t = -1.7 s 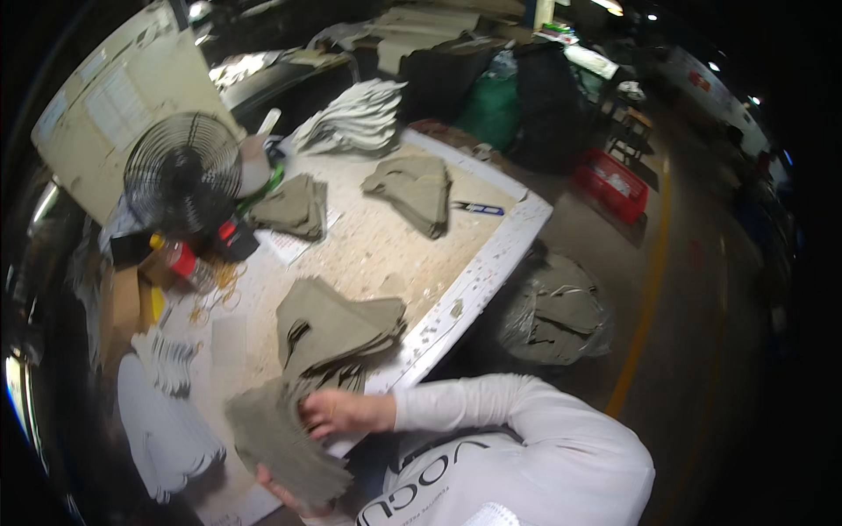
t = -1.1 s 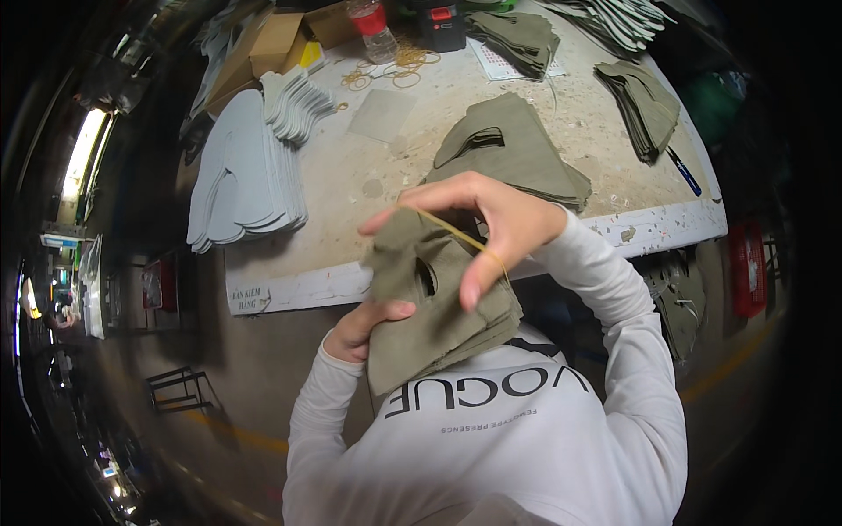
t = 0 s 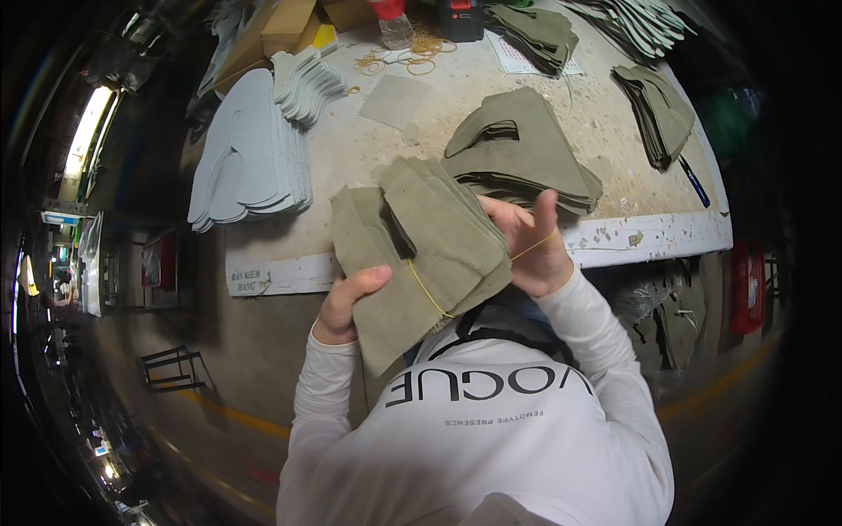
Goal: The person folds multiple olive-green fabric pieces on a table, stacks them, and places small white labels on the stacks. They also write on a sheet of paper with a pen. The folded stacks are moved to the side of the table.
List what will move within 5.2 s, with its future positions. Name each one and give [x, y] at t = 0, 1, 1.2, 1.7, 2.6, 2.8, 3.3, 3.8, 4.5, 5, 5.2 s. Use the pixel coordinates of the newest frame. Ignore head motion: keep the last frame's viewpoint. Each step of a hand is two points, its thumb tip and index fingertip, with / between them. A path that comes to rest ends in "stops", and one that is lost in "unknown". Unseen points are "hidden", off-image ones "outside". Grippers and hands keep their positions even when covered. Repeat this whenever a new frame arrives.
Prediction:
bundle of olive-green fabric pieces: [418, 256] [510, 155] [597, 39] [657, 99] [668, 103] stops
yellow rubber band: [432, 296] [541, 99] outside hidden hidden hidden hidden hidden hidden hidden hidden
olive-green glove-shaped fabric piece: [521, 142] [521, 142] [521, 142] [521, 142] [528, 134] [527, 130] [529, 127] [528, 127] [538, 147] [636, 196] [636, 193]
left hand: [371, 267]/[393, 229] [441, 260]/[446, 198] [430, 231]/[446, 205] [433, 225]/[442, 210] [538, 177]/[553, 160] [533, 177]/[553, 165] [547, 195]/[552, 173] [543, 185]/[548, 169] [473, 122]/[482, 121] [478, 141]/[485, 142] [488, 149]/[493, 146]
right hand: [547, 188]/[439, 200] [583, 158]/[540, 161] [667, 45]/[630, 44] [682, 126]/[675, 136] [627, 183]/[621, 166] [618, 190]/[607, 173] [607, 200]/[592, 188] [611, 191]/[593, 175] [558, 139]/[546, 104] [657, 218]/[672, 195] [645, 226]/[668, 203]

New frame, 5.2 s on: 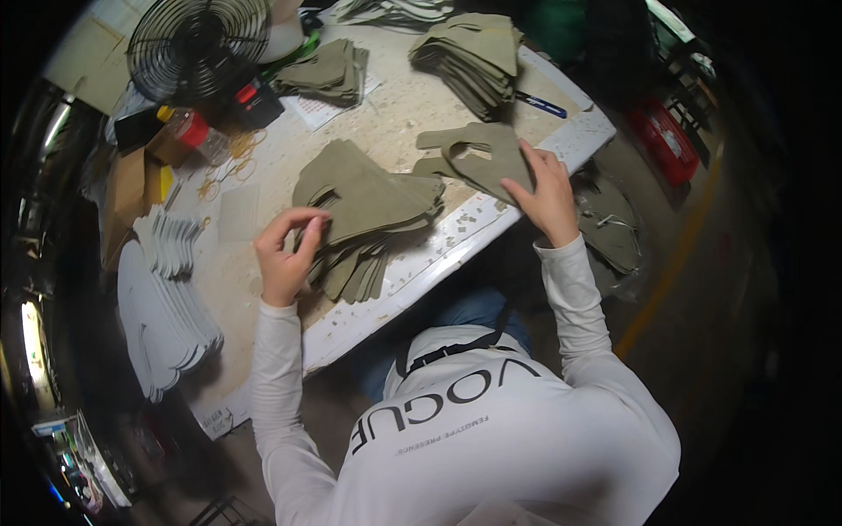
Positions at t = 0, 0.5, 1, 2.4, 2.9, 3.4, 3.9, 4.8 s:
olive-green glove-shaped fabric piece: [362, 192] [348, 180] [341, 181] [486, 155] [477, 149] [477, 149] [477, 149] hidden
olive-green glove-shaped fabric piece: hidden hidden hidden [355, 182] [342, 182] [337, 181] [336, 180] [407, 164]
left hand: [319, 219]/[321, 213] [366, 222]/[370, 204] [367, 222]/[368, 207] [373, 225]/[370, 207] [371, 215]/[377, 201] [393, 222]/[388, 204] [390, 217]/[388, 208] [295, 209]/[302, 198]
right hand: [513, 178]/[523, 142] [463, 173]/[452, 155] [430, 184]/[418, 171] [530, 158]/[530, 131] [450, 173]/[436, 151] [442, 188]/[426, 170] [436, 187]/[420, 171] [444, 158]/[425, 131]

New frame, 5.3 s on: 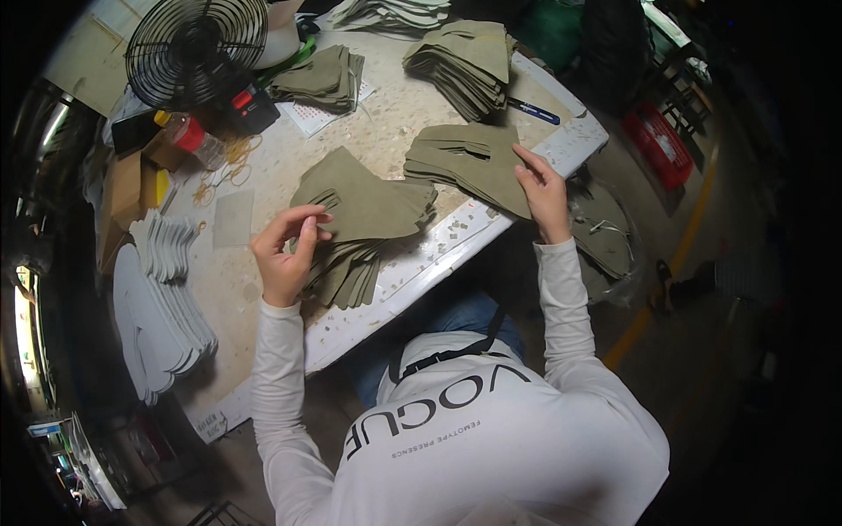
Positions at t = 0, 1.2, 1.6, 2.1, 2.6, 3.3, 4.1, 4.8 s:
olive-green glove-shaped fabric piece: [358, 200] [340, 190] [331, 188] [350, 192] [481, 157] [477, 157] [477, 157] hidden
olive-green glove-shaped fabric piece: hidden hidden hidden hidden [357, 200] [336, 188] [346, 205] [481, 158]
left hand: [312, 218]/[319, 208] [383, 225]/[383, 210] [362, 207]/[365, 178] [283, 206]/[291, 195] [340, 215]/[344, 204] [371, 227]/[377, 205] [277, 209]/[281, 197] [338, 219]/[340, 208]
right hand: [513, 168]/[514, 145] [430, 214]/[425, 181] [420, 180]/[405, 167] [382, 178]/[355, 158] [520, 169]/[518, 145] [445, 185]/[431, 164] [360, 183]/[337, 164] [517, 167]/[516, 139]

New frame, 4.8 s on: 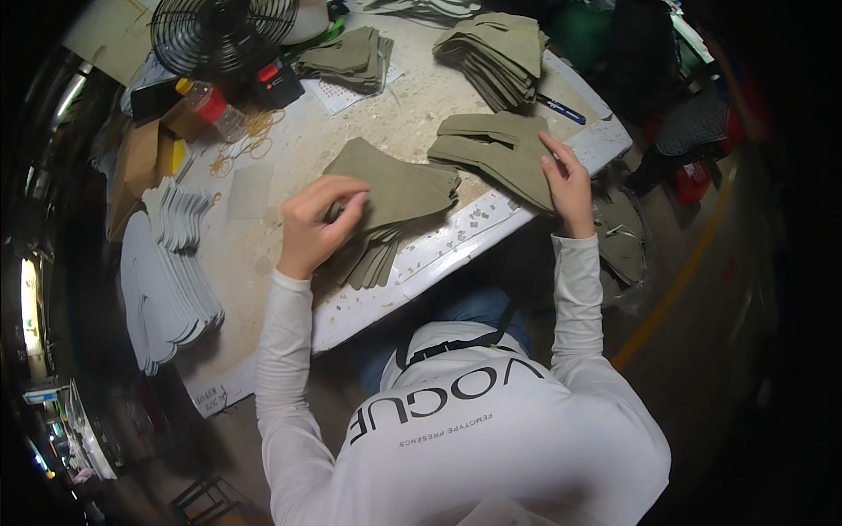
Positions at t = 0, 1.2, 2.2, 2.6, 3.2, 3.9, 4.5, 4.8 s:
olive-green glove-shaped fabric piece: [382, 184] [376, 190] [506, 149] [508, 146] [508, 146] hidden hidden hidden
olive-green glove-shaped fabric piece: hidden hidden [376, 178] [361, 173] [383, 189] [507, 147] stops
olive-green glove-shaped fabric piece: hidden hidden hidden hidden hidden [388, 189] [361, 180] [360, 178]
left hand: [359, 197]/[362, 186] [343, 190]/[334, 158] [402, 213]/[405, 197] [404, 212]/[409, 191] [355, 186]/[353, 158] [350, 190]/[359, 181] [405, 205]/[403, 185] [405, 204]/[407, 188]
right hand: [541, 162]/[542, 135] [396, 158]/[380, 143] [546, 149]/[545, 122] [473, 169]/[461, 148] [418, 155]/[405, 141] [544, 156]/[540, 130] [502, 162]/[493, 139] [465, 168]/[452, 150]

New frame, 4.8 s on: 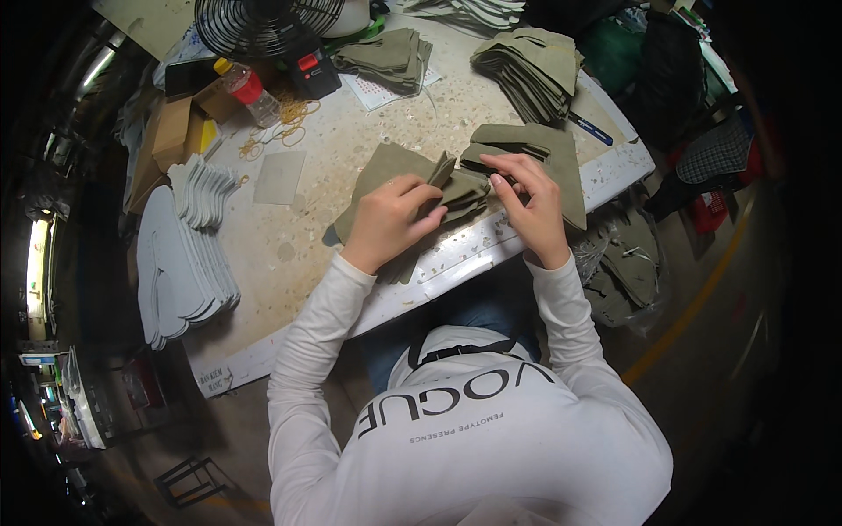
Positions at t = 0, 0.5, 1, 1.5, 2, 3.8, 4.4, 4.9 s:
olive-green glove-shaped fabric piece: [395, 175] [414, 189] [497, 139] [542, 160] [557, 152] [557, 152] hidden hidden
olive-green glove-shaped fabric piece: hidden hidden [413, 188] [413, 188] [406, 177] [450, 158] [535, 151] [545, 152]
left hand: [434, 206]/[438, 190] [380, 170]/[384, 159] [353, 163]/[360, 159] [436, 209]/[437, 198] [437, 215]/[445, 199] [381, 178]/[385, 160] [441, 216]/[445, 196] [438, 210]/[443, 196]
right hand: [496, 176]/[485, 158] [431, 151]/[413, 142] [545, 144]/[527, 114] [583, 174]/[583, 150] [516, 176]/[509, 153] [488, 164]/[460, 130] [566, 170]/[567, 145] [500, 183]/[492, 163]

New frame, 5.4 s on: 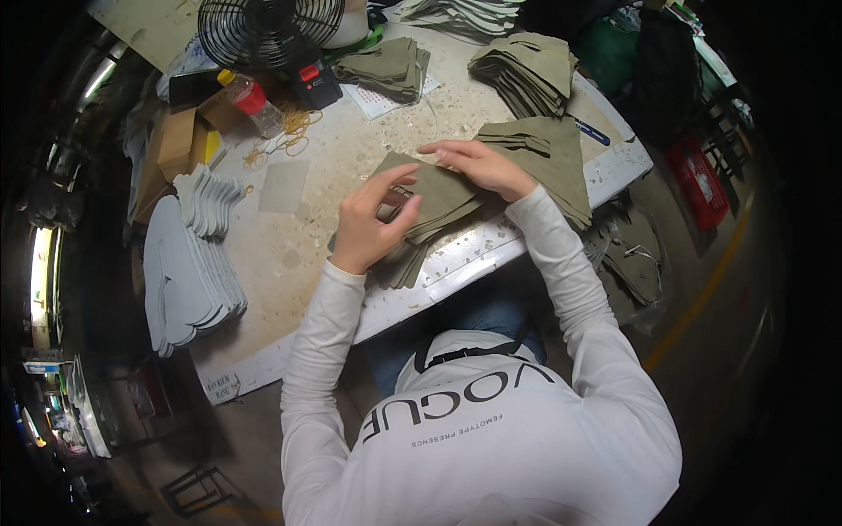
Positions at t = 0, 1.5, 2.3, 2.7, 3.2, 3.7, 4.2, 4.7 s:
olive-green glove-shaped fabric piece: [424, 197] [543, 153] [543, 153] hidden hidden hidden hidden hidden
olive-green glove-shaped fabric piece: hidden [408, 187] [415, 203] [536, 137] [543, 148] stops
left hand: [412, 198]/[413, 176] [445, 214]/[443, 201] [357, 169]/[363, 158] [374, 175]/[384, 170] [447, 219]/[448, 202] [438, 214]/[454, 196] [443, 211]/[438, 201] [376, 170]/[380, 162]
right hand: [439, 157]/[419, 154] [490, 196]/[481, 176] [418, 179]/[390, 168] [563, 153]/[558, 117] [588, 159]/[590, 127] [505, 198]/[496, 170] [491, 185]/[485, 166] [424, 182]/[399, 170]

